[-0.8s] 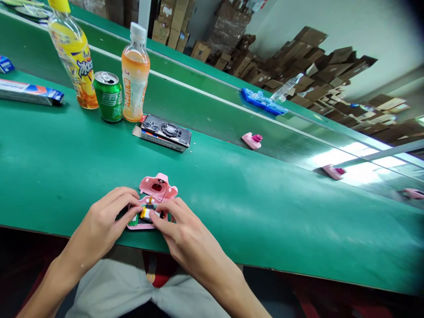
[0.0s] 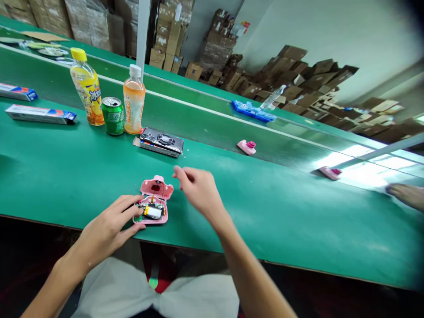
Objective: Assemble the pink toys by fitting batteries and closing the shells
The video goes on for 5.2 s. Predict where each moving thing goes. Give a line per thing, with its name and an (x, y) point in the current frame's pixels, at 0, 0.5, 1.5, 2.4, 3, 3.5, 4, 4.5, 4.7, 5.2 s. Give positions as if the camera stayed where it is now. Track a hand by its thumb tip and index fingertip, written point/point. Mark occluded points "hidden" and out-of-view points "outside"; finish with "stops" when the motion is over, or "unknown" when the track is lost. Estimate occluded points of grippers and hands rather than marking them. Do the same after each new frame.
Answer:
pink toy camera: (153, 203) (155, 205) (191, 171) (213, 176) (255, 136) stops
pink toy camera: hidden hidden hidden hidden hidden hidden (57, 148) (73, 143) (99, 160) (165, 214)
small silver battery: (153, 212) (147, 205) hidden hidden hidden hidden hidden hidden hidden hidden
small silver battery: hidden hidden hidden hidden hidden hidden (44, 136) (92, 160) (110, 170) (154, 192)
left hand: (142, 223)/(144, 216) (139, 213)/(134, 190) (142, 154)/(152, 146) (165, 157)/(165, 153) unknown
right hand: (170, 168)/(169, 184) (148, 185)/(158, 184) (152, 173)/(164, 166) (192, 185)/(191, 168) (229, 139)/(232, 140) (226, 142)/(237, 135) (215, 145)/(220, 139) (216, 146)/(218, 141) (210, 152)/(212, 145) (180, 197)/(174, 198)

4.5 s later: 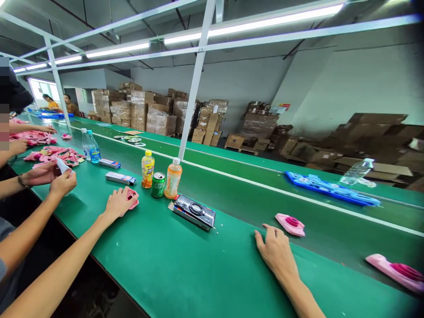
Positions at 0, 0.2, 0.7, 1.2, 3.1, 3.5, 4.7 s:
pink toy camera: (130, 199) (142, 216) (183, 293) (173, 283) stops
small silver battery: (138, 216) (147, 227) (176, 261) (172, 250) (161, 242) (175, 262) (167, 284)
left hand: (136, 195)/(130, 193) (148, 211)/(141, 209) (176, 258)/(180, 261) (171, 247)/(173, 243) (163, 248)/(159, 242) (176, 271)/(173, 260) (162, 274)/(167, 276)
right hand: (255, 229)/(258, 223) (246, 235)/(250, 227) (201, 279)/(198, 281) (173, 254)/(171, 247) unknown

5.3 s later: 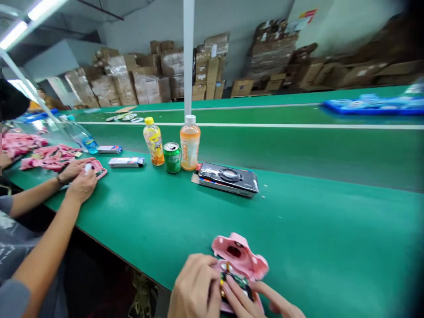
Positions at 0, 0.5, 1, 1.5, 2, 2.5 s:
pink toy camera: (237, 272) (240, 278) (235, 268) (229, 256) (231, 258) (220, 238)
small silver battery: (232, 284) (240, 297) (228, 276) (216, 257) hidden hidden
left hand: (210, 274)/(226, 273) (234, 315)/(227, 284) unknown

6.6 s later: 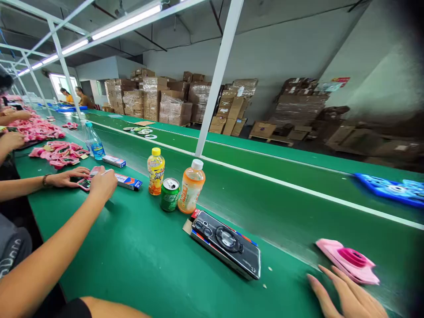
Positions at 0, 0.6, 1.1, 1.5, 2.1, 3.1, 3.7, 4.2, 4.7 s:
pink toy camera: (89, 181) (89, 181) (149, 246) outside outside outside stops
small silver battery: hidden (127, 219) (127, 219) (127, 219) (193, 309) outside outside outside outside

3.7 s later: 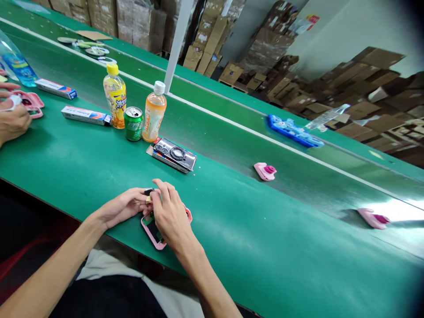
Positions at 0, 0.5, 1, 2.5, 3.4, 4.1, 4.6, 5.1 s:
pink toy camera: (161, 228) (161, 228) (161, 228) (170, 223) (170, 225) stops
small silver battery: (148, 193) (148, 195) (141, 200) (159, 223) (160, 235) (159, 238) (160, 237) (158, 231)
yellow adhesive backing paper: (148, 200) outside hidden hidden hidden hidden hidden hidden
left hand: (154, 196)/(154, 199) (157, 194)/(153, 191) (161, 198)/(154, 195) (158, 211)/(164, 213) (158, 222)/(162, 225) (151, 241)/(163, 233) stops
right hand: (154, 199)/(149, 194) outside outside (160, 227)/(160, 222) (166, 241)/(157, 235) (167, 252)/(158, 236) (203, 233)/(193, 227) (155, 178)/(166, 182)

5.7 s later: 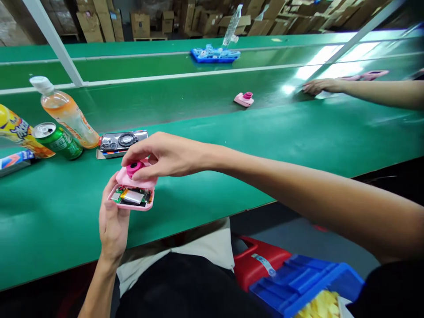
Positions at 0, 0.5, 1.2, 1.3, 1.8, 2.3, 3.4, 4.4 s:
pink toy camera: (134, 186) (122, 178) (130, 170) (131, 168) (139, 175) (174, 125) (174, 111) (174, 111)
pink toy camera: hidden hidden (99, 201) (99, 201) (99, 201) (99, 196) (129, 211) (126, 223)
small silver battery: hidden hidden (100, 180) (100, 180) (100, 180) (100, 180) (107, 197) (110, 208)
left hand: (105, 197)/(117, 175) (95, 181)/(119, 166) (111, 170)/(130, 159) (109, 169)/(127, 158) (121, 175)/(130, 165) (95, 206)/(95, 190) (107, 192)/(109, 201) (113, 203)/(118, 188)
right hand: (135, 179)/(126, 176) (112, 161)/(127, 161) (138, 171)/(139, 172) (141, 168)/(140, 172) (161, 169)/(160, 168) (177, 132)/(182, 129) (129, 193)/(126, 183) (108, 202)/(112, 205)

